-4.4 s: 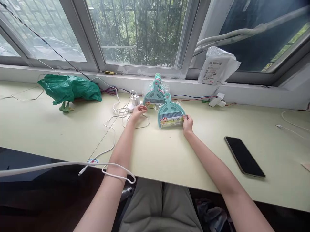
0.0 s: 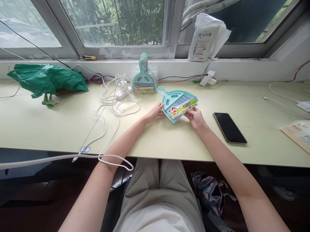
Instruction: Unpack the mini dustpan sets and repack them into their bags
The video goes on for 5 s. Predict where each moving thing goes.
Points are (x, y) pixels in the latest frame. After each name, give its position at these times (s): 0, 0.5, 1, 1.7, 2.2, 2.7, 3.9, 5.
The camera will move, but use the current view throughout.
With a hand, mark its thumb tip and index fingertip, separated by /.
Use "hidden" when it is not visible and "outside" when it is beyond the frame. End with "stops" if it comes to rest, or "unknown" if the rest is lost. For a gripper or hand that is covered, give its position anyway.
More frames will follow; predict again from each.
mint green mini dustpan: (179, 104) (161, 104) (163, 107) (174, 116) (164, 111) (157, 113) (158, 113) (179, 115)
mint mini brush with blue bristles: (176, 101) (160, 103) (162, 106) (174, 114) (180, 114) (185, 115) (185, 116) (178, 114)
colorful paper label strip: (183, 108) (199, 102) (207, 102) stops
left hand: (166, 104)/(167, 104) (149, 101)/(150, 102) (152, 101)/(154, 103) (166, 105)/(167, 110) (154, 101)/(156, 106) (147, 102)/(149, 105) (149, 105)/(148, 108) (171, 118)/(169, 122)
right hand: (185, 107)/(187, 106) (203, 99)/(198, 105) (200, 98)/(195, 106) (176, 106)/(178, 114) unknown

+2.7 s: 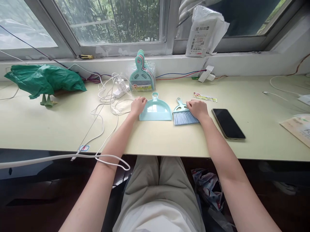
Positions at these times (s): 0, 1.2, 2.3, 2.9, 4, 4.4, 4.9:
mint green mini dustpan: (155, 111) (156, 111) (177, 112) stops
mint mini brush with blue bristles: (184, 112) (183, 113) (176, 111) stops
left hand: (145, 100)/(147, 103) (147, 103)/(146, 106) (168, 116)/(167, 119) (161, 111)/(165, 111) stops
right hand: (188, 103)/(189, 108) (180, 108)/(185, 109) (172, 110)/(172, 109) (170, 111)/(169, 110) stops

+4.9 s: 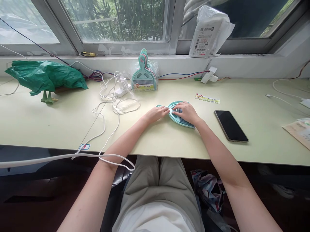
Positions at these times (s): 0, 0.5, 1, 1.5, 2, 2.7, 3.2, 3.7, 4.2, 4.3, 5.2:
mint green mini dustpan: (180, 114) (176, 117) (173, 115) (171, 110) (165, 104) (160, 102) (161, 103) (168, 105) (168, 104) (168, 103) (169, 100)
mint mini brush with blue bristles: (179, 113) (175, 115) (173, 112) (170, 108) (163, 101) (159, 100) (160, 100) (167, 102) (167, 101) (166, 100) (168, 97)
colorful paper label strip: (208, 99) (208, 99) (208, 99) (208, 98) (187, 103) (183, 108) (178, 103) (171, 109) (171, 108) (171, 107) (172, 104)
left hand: (162, 113)/(169, 113) (162, 104)/(159, 97) (165, 102)/(161, 96) (165, 106)/(165, 105) (158, 101)/(156, 100) (153, 100)/(152, 99) (154, 100)/(153, 100) (162, 101)/(161, 100) (164, 107)/(160, 99) (164, 106)/(160, 99) (164, 103)/(160, 97)
right hand: (172, 112)/(172, 111) (177, 105)/(177, 104) (179, 103)/(182, 105) (192, 100)/(197, 96) (183, 105)/(183, 105) (189, 105)/(190, 103) (183, 102)/(184, 100) (173, 109)/(176, 106) (176, 107)/(179, 103) (178, 105)/(182, 99) (173, 105)/(174, 103)

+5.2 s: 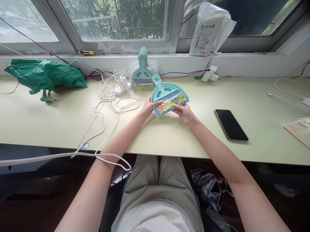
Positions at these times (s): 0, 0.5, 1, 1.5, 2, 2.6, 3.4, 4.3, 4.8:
mint green mini dustpan: (169, 99) (168, 99) (168, 98) (169, 99) (169, 99) (170, 101) (166, 107) (170, 98) (173, 96)
mint mini brush with blue bristles: (167, 96) (167, 96) (167, 96) (168, 97) (168, 97) (169, 99) (164, 105) (168, 96) (172, 93)
colorful paper label strip: (171, 103) (171, 103) (171, 103) (171, 104) (172, 104) (172, 105) (170, 110) (173, 103) (176, 101)
clear plastic bag: (122, 84) (122, 84) (122, 84) (122, 84) (122, 84) (125, 92) (134, 89) (160, 76) (165, 86)
left hand: (163, 102)/(159, 96) (162, 99)/(161, 96) (163, 103)/(161, 95) (163, 103)/(161, 96) (163, 100)/(162, 96) (145, 102)/(145, 102) (143, 98)/(150, 95) (149, 88)/(147, 85) (163, 97)/(168, 100)

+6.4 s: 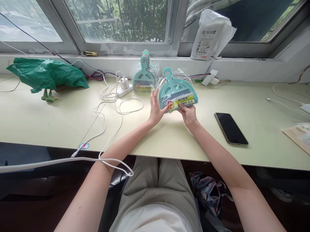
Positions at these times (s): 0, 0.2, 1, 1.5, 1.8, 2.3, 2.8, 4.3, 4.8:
mint green mini dustpan: (177, 95) (177, 95) (166, 102) (167, 101) (175, 96) (181, 91) (177, 94) stops
mint mini brush with blue bristles: (176, 93) (176, 93) (162, 99) (165, 99) (173, 94) (181, 89) (176, 92) stops
colorful paper label strip: (180, 101) (179, 101) (174, 105) (172, 105) (177, 102) (183, 98) (179, 101) stops
clear plastic bag: (174, 87) (174, 87) (162, 93) (164, 94) (173, 90) (182, 89) (178, 92) stops
left hand: (172, 103)/(159, 87) (168, 103)/(170, 95) (175, 109)/(179, 100) (175, 112)/(183, 106) (171, 104)/(168, 91) (174, 104)/(176, 101) (170, 103)/(169, 97) (171, 104)/(167, 94) (171, 103)/(167, 94)
right hand: (179, 103)/(181, 100) (178, 103)/(180, 100) (170, 109)/(170, 105) (171, 108)/(171, 104) (177, 104)/(178, 101) (184, 100)/(185, 97) (180, 102)/(182, 99) (177, 105)/(179, 100) (178, 105)/(180, 99)

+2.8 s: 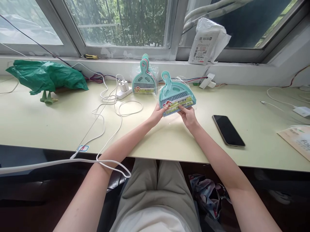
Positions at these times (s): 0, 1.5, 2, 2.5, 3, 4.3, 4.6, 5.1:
mint green mini dustpan: (176, 97) (176, 96) (176, 96) (175, 96) (175, 96) (173, 98) (173, 98) (163, 94)
mint mini brush with blue bristles: (174, 95) (175, 94) (175, 94) (174, 94) (174, 94) (172, 96) (172, 96) (161, 92)
colorful paper label strip: (178, 104) (179, 103) (179, 103) (177, 103) (177, 104) (174, 104) (174, 105) (164, 100)
clear plastic bag: (176, 95) (176, 95) (176, 95) (175, 96) (175, 96) (173, 98) (173, 98) (163, 95)
left hand: (169, 106)/(168, 100) (170, 106)/(166, 97) (170, 106)/(166, 97) (169, 105)/(165, 97) (170, 106)/(166, 98) (167, 105)/(163, 98) (167, 106)/(164, 99) (157, 101)/(155, 97)
right hand: (179, 105)/(181, 102) (176, 108)/(178, 102) (177, 108)/(179, 102) (178, 105)/(179, 103) (177, 106)/(179, 104) (178, 106)/(175, 106) (179, 106)/(175, 106) (186, 105)/(187, 96)

